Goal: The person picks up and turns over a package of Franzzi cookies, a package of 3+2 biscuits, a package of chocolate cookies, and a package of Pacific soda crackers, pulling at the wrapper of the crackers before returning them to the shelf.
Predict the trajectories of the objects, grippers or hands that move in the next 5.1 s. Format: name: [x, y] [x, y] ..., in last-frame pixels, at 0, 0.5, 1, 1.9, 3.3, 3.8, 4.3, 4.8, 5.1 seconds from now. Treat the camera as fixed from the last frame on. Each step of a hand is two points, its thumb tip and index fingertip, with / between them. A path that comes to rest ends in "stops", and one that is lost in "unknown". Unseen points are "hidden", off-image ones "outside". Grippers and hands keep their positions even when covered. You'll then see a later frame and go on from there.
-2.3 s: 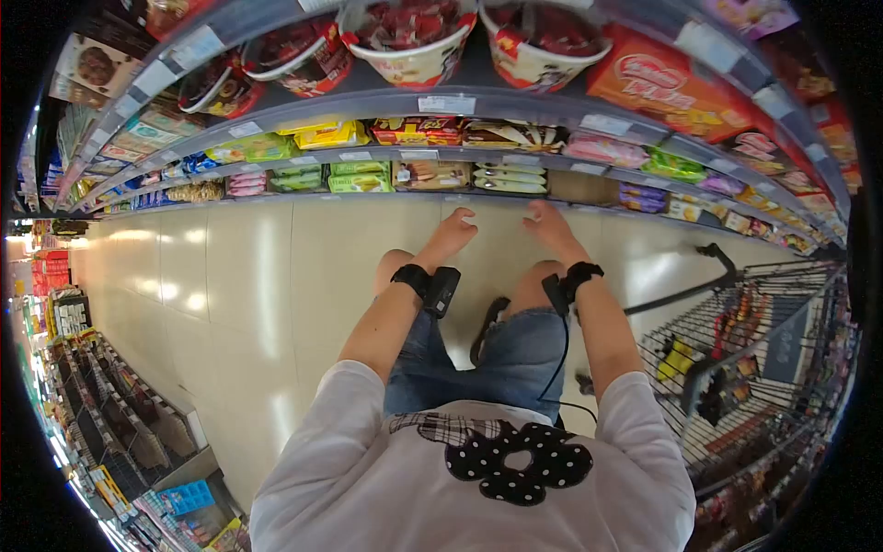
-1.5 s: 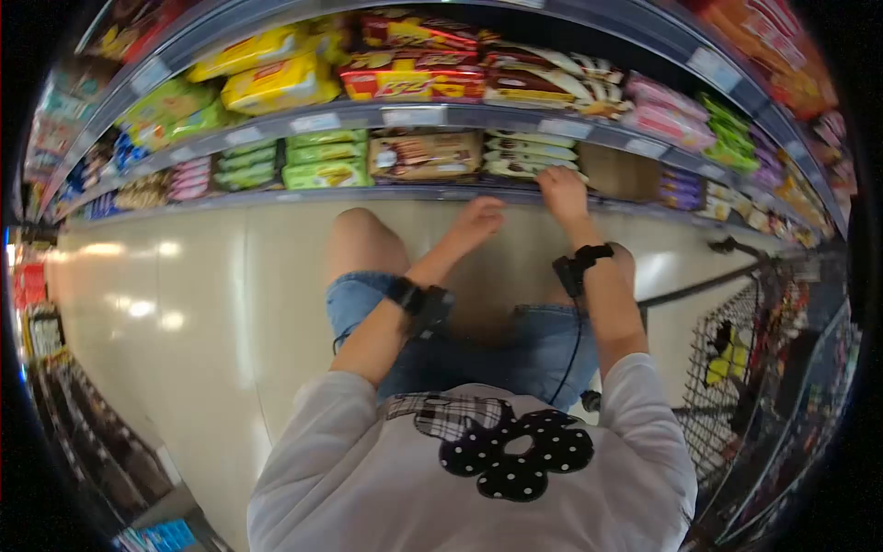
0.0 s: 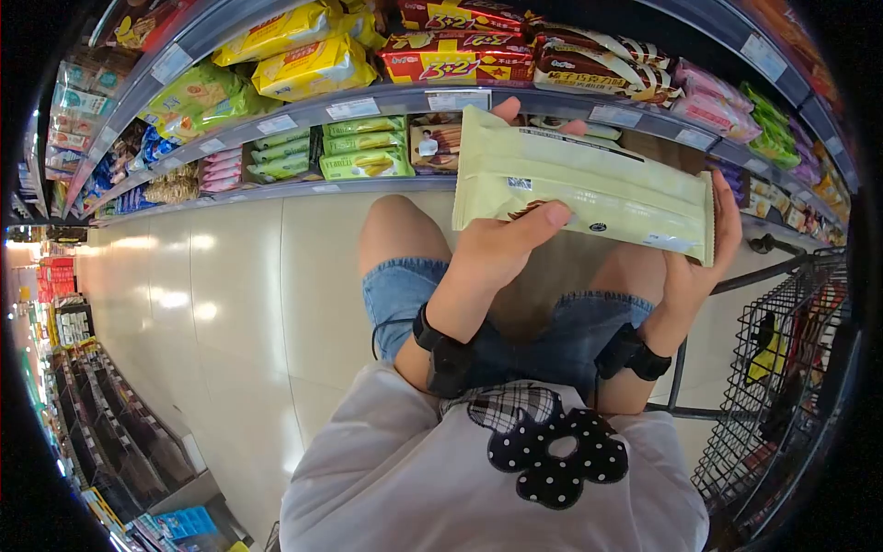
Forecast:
pale cream Franzzi cookie package: [586, 186] [597, 188] [614, 222] [606, 239] [635, 214] [621, 195] [595, 197] [599, 148] [598, 159]
left hand: [568, 209]/[513, 100] [571, 234]/[512, 102] [558, 218]/[514, 111] [498, 232]/[447, 113] [517, 203]/[489, 100] [515, 184]/[489, 97] [550, 198]/[537, 187] [566, 154]/[536, 122] [562, 169]/[544, 129]
right hand: [665, 227]/[714, 189] [699, 248]/[716, 195] [693, 248]/[728, 219] [714, 282]/[671, 205] [675, 246]/[702, 231] [670, 237]/[692, 214] [641, 215]/[647, 203] [632, 159]/[640, 151] [622, 171]/[634, 156]

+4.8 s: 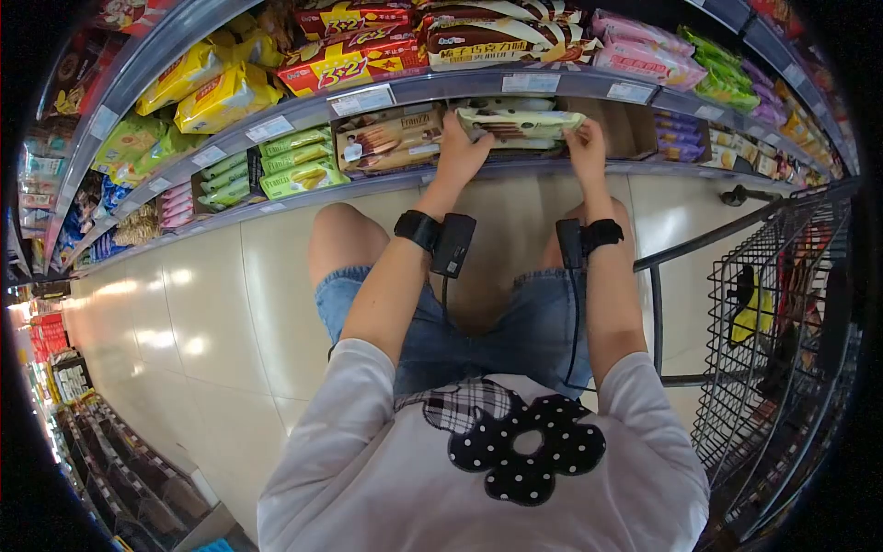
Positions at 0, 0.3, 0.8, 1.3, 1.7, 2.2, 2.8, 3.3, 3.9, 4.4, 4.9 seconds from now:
pale cream Franzzi cookie package: [520, 120] [520, 131] [592, 146] [552, 150] [529, 138] [526, 133] [524, 134] [522, 124] [503, 136] stops
left hand: [489, 133]/[454, 106] [487, 149]/[462, 112] [496, 160]/[496, 149] [483, 148]/[502, 127] [484, 149]/[499, 127] [490, 140]/[495, 124] [488, 141]/[489, 126] [481, 136]/[485, 121] [488, 161]/[493, 134] [487, 163]/[491, 135] [458, 182]/[460, 161]
right hand: [567, 127]/[576, 117] [556, 140]/[568, 122] [638, 164]/[647, 154] [605, 166]/[609, 154] [559, 149]/[564, 133] [545, 139]/[553, 120] [555, 147]/[543, 118] [553, 127]/[550, 108] [544, 149]/[535, 134] [544, 148]/[536, 136] [537, 157]/[517, 126]

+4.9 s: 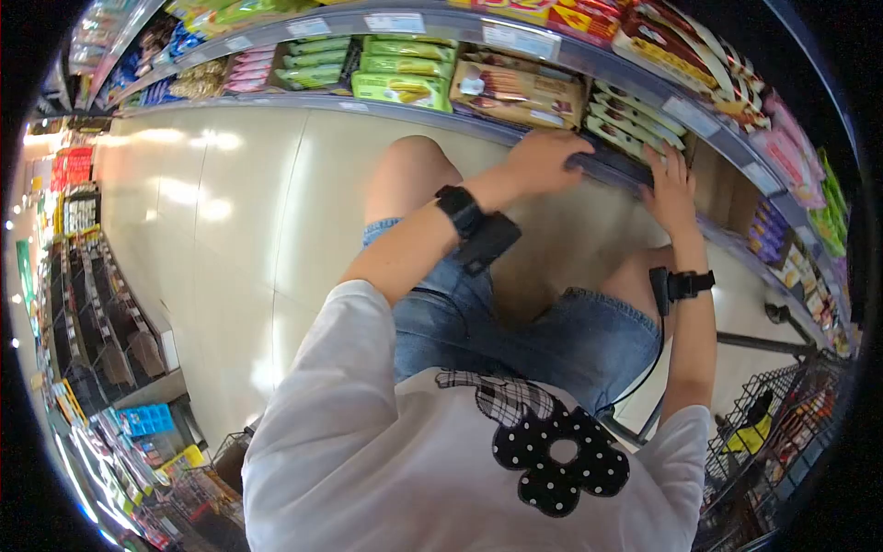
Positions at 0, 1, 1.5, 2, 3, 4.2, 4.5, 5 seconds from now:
lime green Franzzi cookie package: [400, 90] [397, 90] [389, 115] [499, 156] [586, 163] [596, 210] [596, 210] [584, 183]
left hand: [576, 171]/[587, 151] [365, 98]/[368, 77] [349, 115]/[350, 94] [418, 155]/[427, 129] [562, 203]/[586, 135] [535, 202]/[595, 179] [535, 200]/[594, 178] [534, 114]/[583, 131]
right hand: [652, 185]/[651, 146] [430, 97]/[428, 87] [424, 133]/[426, 113] [583, 205]/[600, 173] [593, 236]/[637, 186] [708, 193]/[676, 195] [713, 196]/[674, 193] [700, 190]/[683, 170]

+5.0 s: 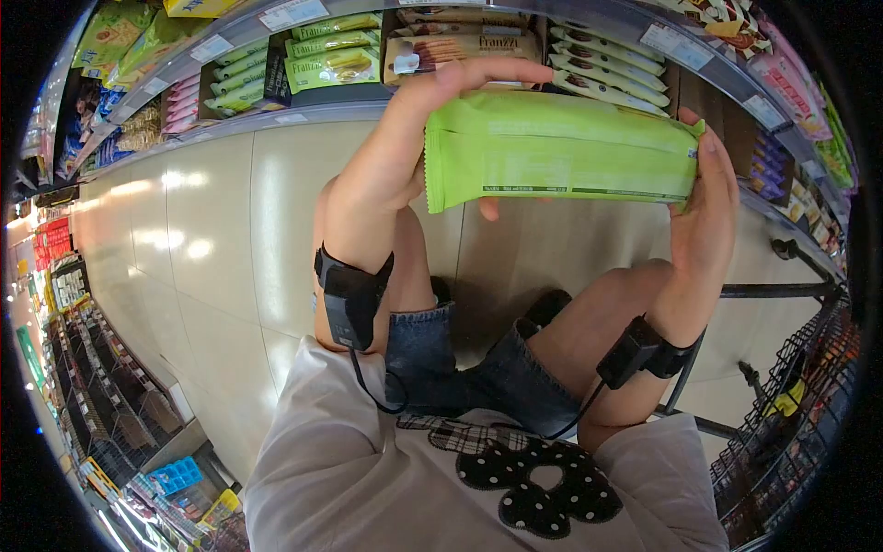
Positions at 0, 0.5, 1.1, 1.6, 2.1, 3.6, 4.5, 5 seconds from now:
lime green Franzzi cookie package: [561, 152] [571, 152] [512, 121] [563, 150] [402, 136] [331, 86] stops
left hand: [461, 64]/[546, 78] [502, 107]/[551, 85] [471, 88]/[494, 86] [551, 199]/[549, 89] [426, 153]/[440, 101] [378, 99]/[347, 63] [371, 141]/[347, 103] [383, 153]/[360, 106]
right hand: [713, 136]/[683, 114] [715, 139]/[696, 116] [544, 148]/[561, 71] [522, 170]/[540, 135] [520, 193]/[530, 141] [520, 191]/[534, 151] [496, 195]/[508, 156] [483, 197]/[493, 160]

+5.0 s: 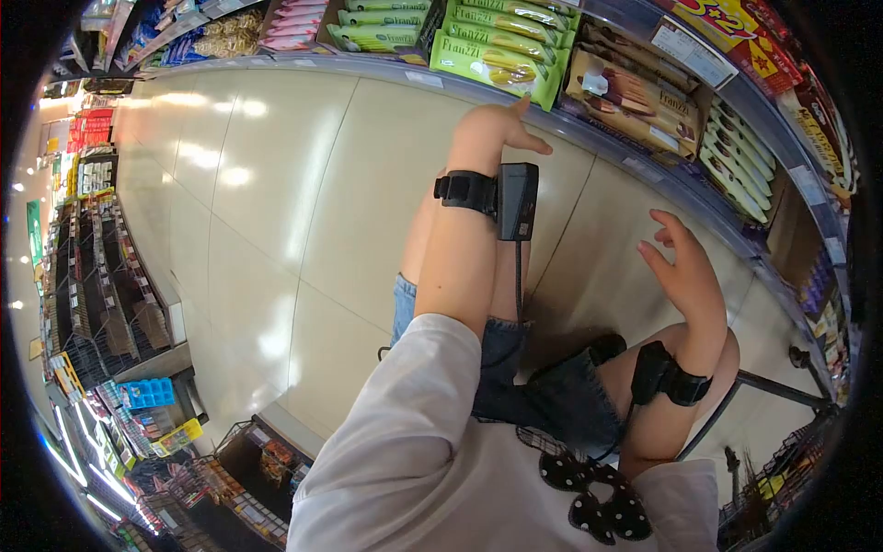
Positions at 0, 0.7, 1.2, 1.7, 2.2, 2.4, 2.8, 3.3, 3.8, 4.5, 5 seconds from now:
matcha green Franzzi cookie package: [374, 37] [374, 37] [374, 37] [374, 37] [374, 37] [366, 33] [373, 31] [730, 254] [804, 266] [792, 299] [790, 291]
left hand: [545, 159]/[521, 100] [518, 119]/[467, 72] [513, 109]/[458, 68] [508, 106]/[459, 68] [389, 29]/[402, 15] [395, 34]/[409, 22] [383, 33]/[391, 20] [694, 248]/[745, 219] [779, 266]/[776, 158] [760, 260]/[761, 180] [757, 245]/[757, 169]
right hand: [645, 247]/[658, 216] [643, 244]/[657, 212] [644, 246]/[656, 213] [641, 243]/[654, 212] [655, 244]/[670, 214] [665, 248]/[679, 222] [677, 258]/[692, 233] [712, 253]/[745, 203] [809, 309]/[806, 248] [808, 363]/[819, 253] [807, 352]/[819, 248]

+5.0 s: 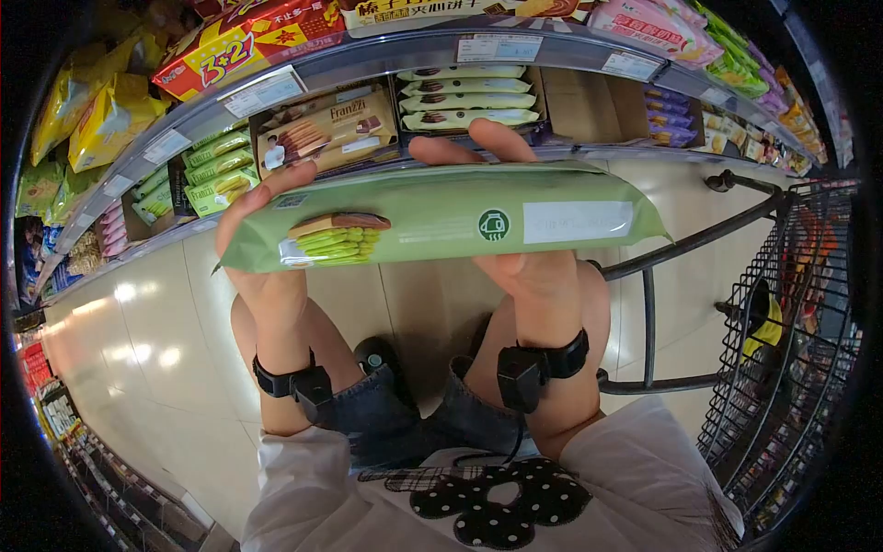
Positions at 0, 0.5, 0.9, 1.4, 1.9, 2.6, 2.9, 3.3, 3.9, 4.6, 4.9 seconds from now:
matcha green Franzzi cookie package: [441, 215] [439, 204] [199, 246] [118, 227] [167, 202] [156, 217] stops
red 3+2 biscuit package: [246, 51] [246, 51] [246, 51] [246, 51] [246, 51] [240, 46] [220, 49] [360, 152] [424, 156] [416, 160] [410, 185]
left hand: [290, 247]/[257, 179] [298, 245]/[264, 179] [138, 279]/[132, 250] [96, 259]/[97, 249] [152, 221]/[136, 211] [133, 193]/[119, 161] [193, 210]/[220, 148] [301, 181]/[260, 148] [307, 207]/[262, 118] [328, 271]/[242, 159] [251, 204]/[258, 145]
right hand: [511, 273]/[464, 118] [513, 274]/[470, 108] [365, 325]/[349, 201] [450, 303]/[449, 241] [413, 325]/[419, 278] [262, 38]/outside [249, 55]/outside [378, 198]/[374, 98] [382, 188]/[401, 132] [574, 167]/[550, 59] [609, 113]/[518, 77]

